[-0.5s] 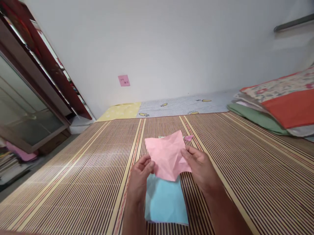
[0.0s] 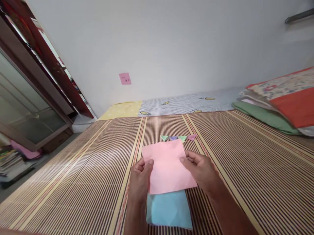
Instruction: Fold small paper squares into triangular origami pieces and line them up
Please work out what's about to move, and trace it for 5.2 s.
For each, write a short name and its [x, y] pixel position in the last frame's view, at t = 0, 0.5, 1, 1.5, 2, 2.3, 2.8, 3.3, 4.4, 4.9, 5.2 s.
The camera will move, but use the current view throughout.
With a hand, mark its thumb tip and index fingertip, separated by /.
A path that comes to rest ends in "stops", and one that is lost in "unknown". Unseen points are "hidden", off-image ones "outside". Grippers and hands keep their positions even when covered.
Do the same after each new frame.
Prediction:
pink paper square: [167, 167] [168, 159] [155, 155] [167, 157] [170, 159] [166, 157] [161, 156] [164, 159] [158, 154] [153, 154] [160, 159]
left hand: [155, 160]/[156, 155] [156, 163]/[157, 154] [158, 158]/[154, 160] [156, 156]/[158, 161] [172, 162]/[170, 164] [165, 158]/[164, 167] [159, 158]/[158, 166] [161, 158]/[161, 161] [163, 158]/[159, 156] [157, 159]/[153, 157] [158, 158]/[156, 156]
right hand: [178, 157]/[177, 159] [181, 154]/[178, 152] [173, 158]/[167, 155] [180, 156]/[176, 150] [180, 155]/[178, 155] [183, 153]/[182, 154] [185, 160]/[178, 143] [180, 166]/[170, 162] [173, 161]/[176, 165] [173, 160]/[174, 162] [184, 158]/[181, 161]

